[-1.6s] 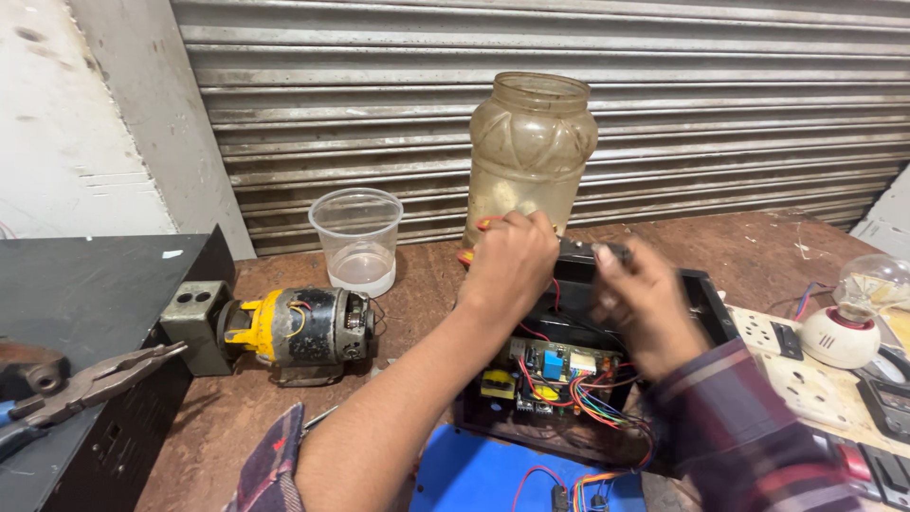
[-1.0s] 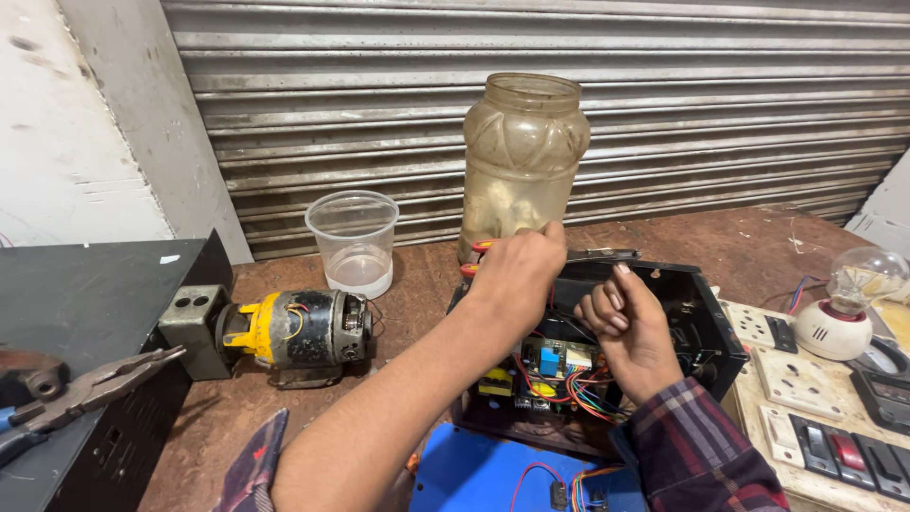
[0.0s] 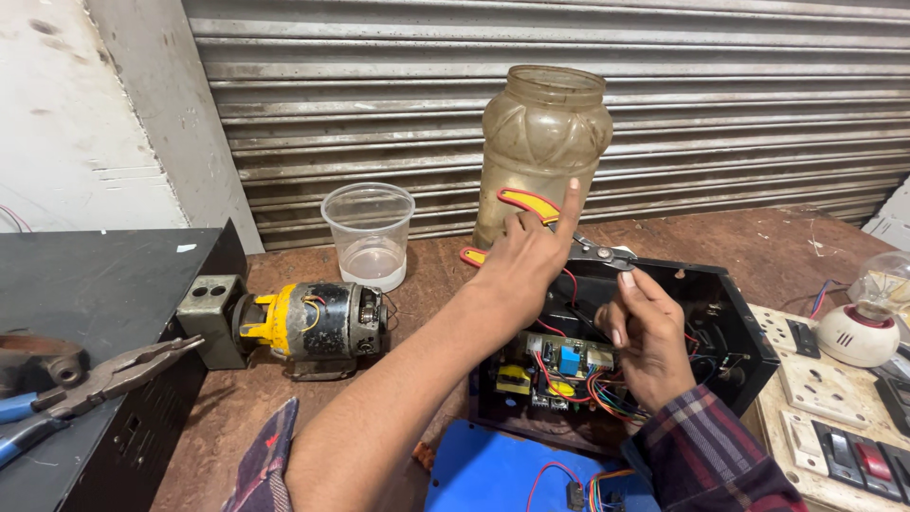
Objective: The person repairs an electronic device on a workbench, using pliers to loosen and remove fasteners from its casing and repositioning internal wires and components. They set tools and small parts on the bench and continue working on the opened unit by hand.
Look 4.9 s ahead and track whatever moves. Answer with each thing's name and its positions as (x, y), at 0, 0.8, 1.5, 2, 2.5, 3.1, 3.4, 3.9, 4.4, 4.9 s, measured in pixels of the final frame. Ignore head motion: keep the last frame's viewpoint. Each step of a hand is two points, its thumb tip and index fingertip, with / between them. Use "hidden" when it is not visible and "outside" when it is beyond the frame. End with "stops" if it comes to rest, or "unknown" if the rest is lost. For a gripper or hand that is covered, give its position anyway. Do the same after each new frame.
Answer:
wire stripper with yellow and red handles: (557, 242) (517, 237) (312, 444) (339, 457) (306, 416) stops
thin black wire: (599, 316) (609, 315) (595, 320) (581, 318) (575, 307) (565, 285) (564, 288) (562, 301) stops
left hand: (527, 275)/(571, 178) (496, 281)/(501, 200) (292, 478)/(305, 428) (345, 468)/(335, 394) (539, 298)/(597, 248) (534, 298)/(545, 273) (547, 290)/(549, 282) (557, 290)/(539, 299) (555, 272)/(548, 266) (553, 289)/(551, 279)
right hand: (630, 275)/(614, 285) (684, 279)/(634, 262) (626, 274)/(599, 262) (584, 278)/(562, 284) (570, 297)/(573, 321) (572, 289)/(554, 292) (571, 301)/(561, 298) (567, 311)/(562, 313) (573, 310)/(566, 309) (574, 308)/(565, 306)

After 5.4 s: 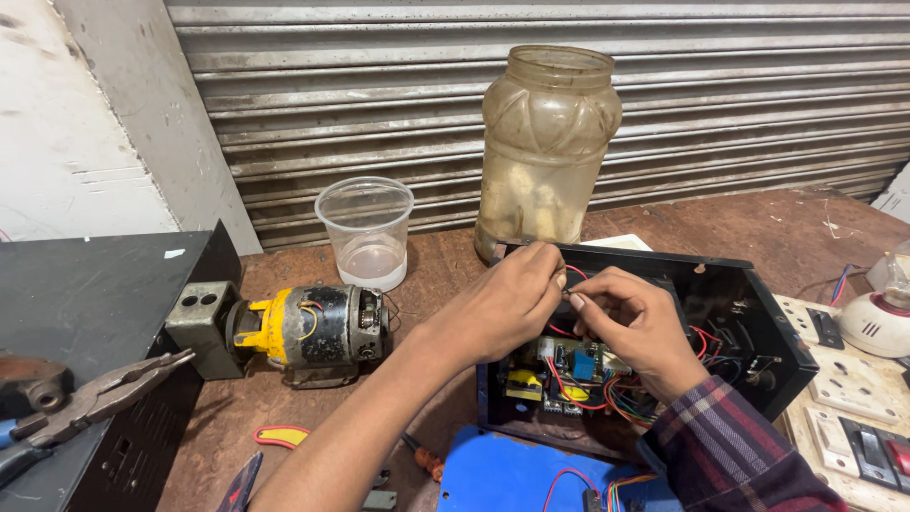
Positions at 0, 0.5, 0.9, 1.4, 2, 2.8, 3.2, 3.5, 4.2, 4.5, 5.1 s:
left hand: (561, 279)/(551, 277) (560, 285)/(550, 281) (561, 285)/(548, 290) (565, 282)/(553, 271) (560, 273)/(544, 279) (559, 240)/(535, 262) (552, 260)/(556, 253) (554, 282)/(550, 267) (557, 275)/(536, 282) (555, 276)/(537, 286) (561, 278)/(544, 274)

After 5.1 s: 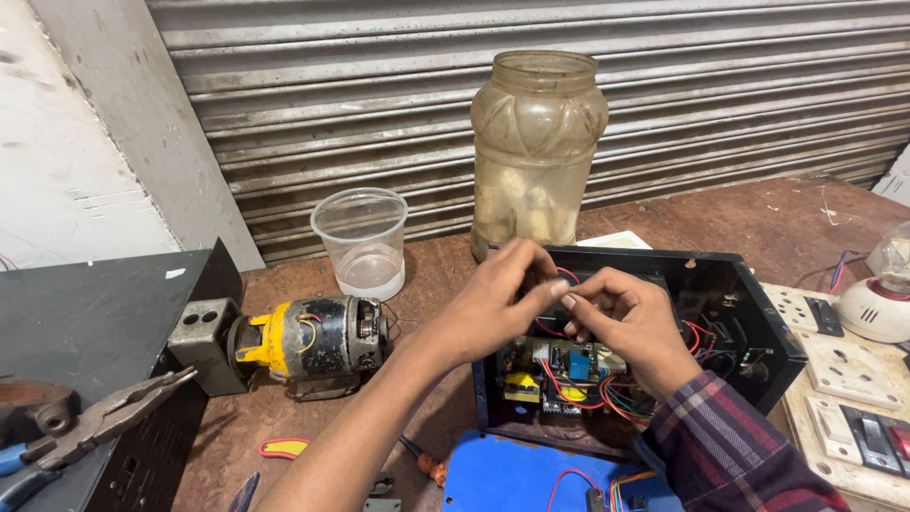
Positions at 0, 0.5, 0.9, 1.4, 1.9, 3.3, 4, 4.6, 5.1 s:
thin black wire: (566, 292) (555, 298) (554, 301) (558, 296) (555, 300) (562, 292) (581, 280) (598, 282) (638, 261)
left hand: (558, 279)/(542, 275) (554, 278)/(534, 284) (555, 279)/(536, 289) (554, 274)/(537, 273) (554, 282)/(529, 289) (547, 266)/(533, 266) (551, 289)/(535, 278) (584, 313)/(574, 283) (651, 299)/(643, 292)
right hand: (570, 304)/(568, 302) (564, 310)/(566, 310) (561, 312)/(568, 316) (565, 307)/(564, 306) (561, 313)/(567, 315) (570, 304)/(570, 304) (593, 286)/(577, 288) (621, 266)/(601, 265) (654, 268)/(646, 269)

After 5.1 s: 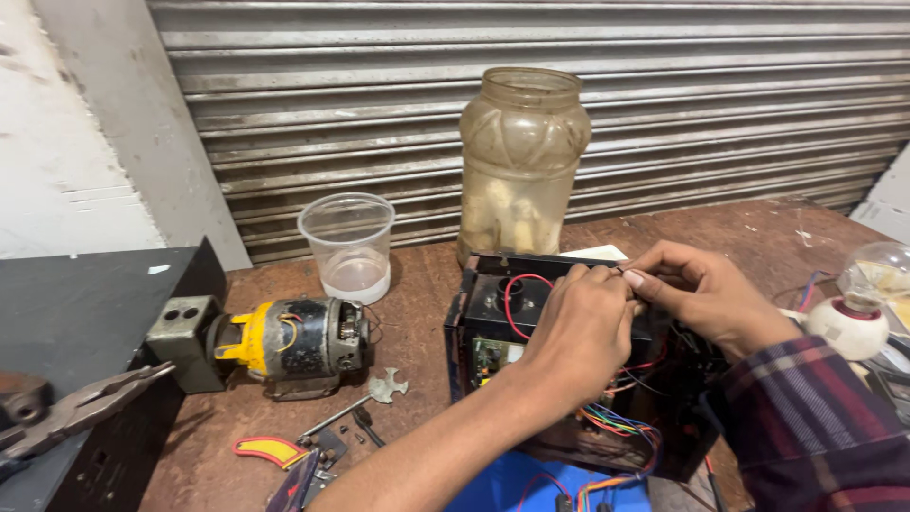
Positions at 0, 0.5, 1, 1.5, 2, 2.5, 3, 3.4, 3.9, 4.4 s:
thin black wire: (620, 274) (634, 293) (614, 312) (627, 305) (624, 314) (636, 330) (606, 279) (612, 277) (618, 279) (629, 276)
left hand: (631, 312)/(623, 305) (649, 373)/(659, 350) (627, 421)/(642, 409) (612, 319)/(605, 316) (611, 315)/(602, 314) (629, 387)/(631, 375) (584, 346)/(600, 322) (587, 355)/(598, 323) (612, 331)/(608, 324) (606, 325)/(620, 311)
right hand: (636, 283)/(629, 283) (663, 296)/(650, 291) (658, 284)/(647, 276) (666, 296)/(656, 284) (665, 292)/(653, 267) (683, 271)/(676, 260) (652, 324)/(664, 314) (655, 348)/(661, 334) (668, 322)/(675, 320) (672, 317)/(668, 304)

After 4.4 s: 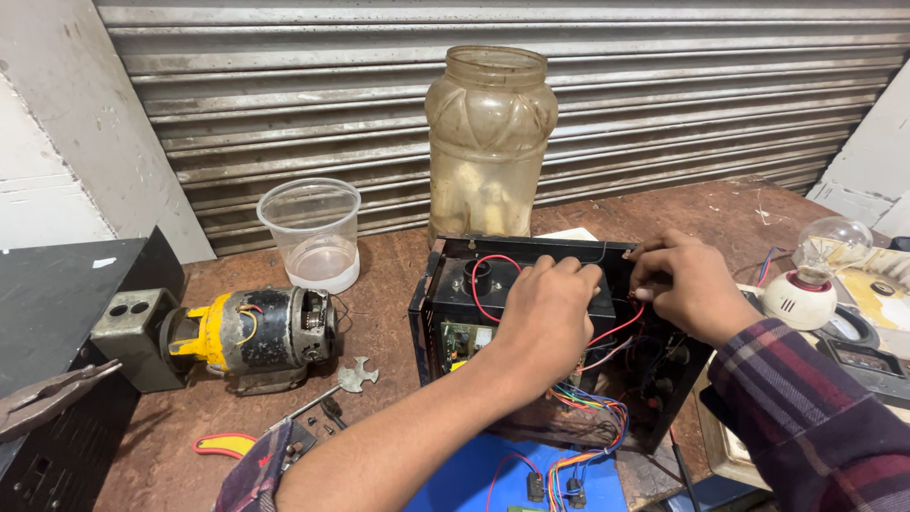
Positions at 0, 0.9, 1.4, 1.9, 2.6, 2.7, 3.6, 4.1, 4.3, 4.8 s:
thin black wire: (599, 257) (604, 260) (602, 260) (601, 259) (611, 257) (611, 258) (630, 289) (629, 291) stops
left hand: (577, 307)/(590, 292) (600, 308)/(598, 295) (602, 312)/(597, 299) (600, 310)/(593, 302) (605, 315)/(618, 290) (616, 313)/(622, 294) (618, 306)/(614, 291) stops
right hand: (641, 296)/(636, 284) (643, 296)/(642, 283) (647, 297)/(642, 286) (650, 301)/(631, 291) (651, 297)/(633, 280) (650, 298)/(635, 281) (655, 296)/(646, 279) (650, 304)/(637, 292) (650, 303)/(642, 293) (653, 310)/(638, 300)

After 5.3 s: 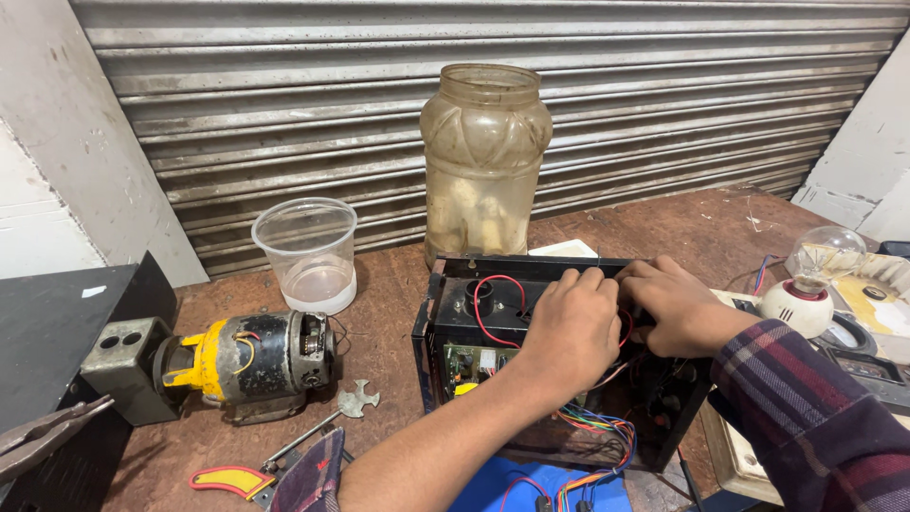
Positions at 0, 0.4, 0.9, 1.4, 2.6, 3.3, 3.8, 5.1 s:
left hand: (613, 318)/(607, 306) (603, 317)/(603, 307) (605, 320)/(605, 308) (597, 328)/(605, 308) (601, 314)/(598, 309) (600, 307)/(599, 303) (607, 310)/(606, 302) (609, 311)/(605, 305)
right hand: (638, 335)/(615, 292) (628, 332)/(625, 310) (640, 316)/(630, 302) (643, 319)/(628, 302) (628, 321)/(620, 305) (616, 309)/(623, 302) (619, 307)/(625, 303) (618, 323)/(632, 311)

